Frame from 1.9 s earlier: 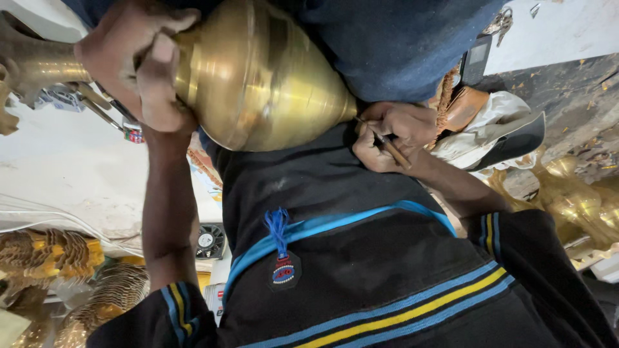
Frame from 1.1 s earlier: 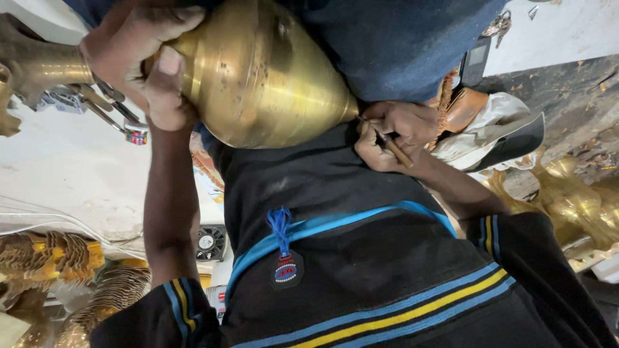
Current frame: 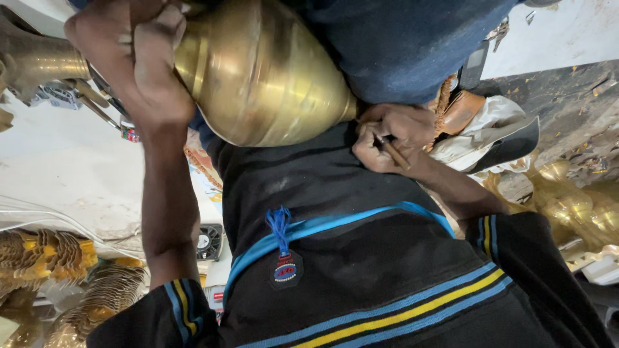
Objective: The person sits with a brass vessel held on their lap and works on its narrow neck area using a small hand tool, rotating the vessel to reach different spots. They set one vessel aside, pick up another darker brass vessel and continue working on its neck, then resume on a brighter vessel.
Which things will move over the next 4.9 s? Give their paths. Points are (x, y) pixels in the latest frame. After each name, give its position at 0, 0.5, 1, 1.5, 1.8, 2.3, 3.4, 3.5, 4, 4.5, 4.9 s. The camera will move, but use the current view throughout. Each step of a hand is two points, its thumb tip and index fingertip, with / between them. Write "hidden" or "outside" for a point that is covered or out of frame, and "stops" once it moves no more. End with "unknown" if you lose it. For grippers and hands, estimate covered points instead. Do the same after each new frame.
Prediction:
small wooden-handled scraping tool: (386, 145) (388, 141) (384, 140) (381, 140) (380, 139) (388, 135) (376, 137) stops
left hand: (161, 23)/(163, 10) (187, 46)/outside (172, 59)/(185, 13) (174, 54)/(186, 11) (160, 33)/(175, 19) (175, 59)/(185, 9) (174, 47)/(191, 4) (164, 48)/(186, 5) (168, 24)/(161, 19) (149, 26)/(163, 7) (157, 24)/(159, 4)
right hand: (362, 124)/(385, 133) (366, 119)/(386, 124) (362, 119)/(378, 125) (359, 117)/(382, 131) (359, 119)/(381, 134) (368, 118)/(378, 123) (353, 117)/(373, 131) stops

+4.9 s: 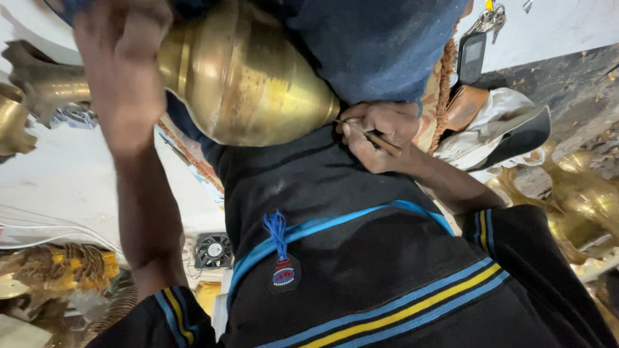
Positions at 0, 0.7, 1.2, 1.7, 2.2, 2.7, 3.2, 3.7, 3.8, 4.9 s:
brass vase: (250, 75) (253, 70) (249, 71) (253, 69) (258, 90) (256, 101) (252, 99) (243, 96) (247, 94) (247, 88)
small wooden-handled scraping tool: (371, 138) (371, 137) (373, 134) (381, 130) (387, 139) (377, 136) (372, 137) (367, 139) (367, 138) (362, 135)
left hand: (155, 44)/(157, 26) (165, 34)/(167, 19) (164, 46)/(177, 21) (162, 28)/(162, 16) (165, 51)/(169, 46) (172, 89)/(185, 49) (159, 90)/(172, 46) (137, 58)/(147, 54) (147, 61)/(154, 55) (149, 72)/(170, 35)
right hand: (348, 120)/(369, 131) (347, 120)/(367, 132) (349, 114)/(370, 127) (356, 119)/(365, 129) (376, 129)/(383, 125) (356, 123)/(369, 137) (351, 123)/(368, 137) (345, 125)/(365, 138) (346, 124)/(367, 137) (341, 121)/(355, 134)

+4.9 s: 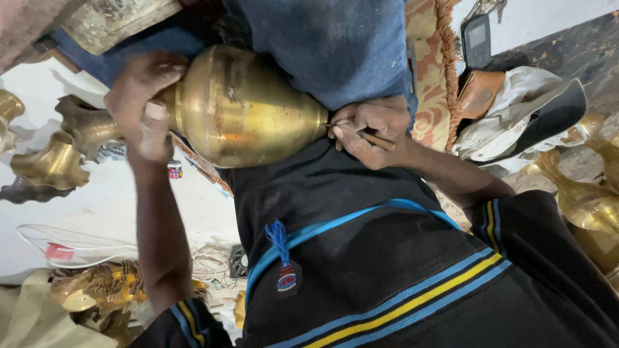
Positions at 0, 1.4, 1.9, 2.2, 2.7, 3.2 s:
brass vase: (246, 107) (247, 102) (247, 102) (247, 99) (244, 102) (249, 92)
left hand: (157, 107)/(176, 72) (145, 93)/(161, 76) (163, 91)/(175, 58) (163, 81)/(170, 75) (164, 98)/(178, 66) (168, 77)/(170, 60)

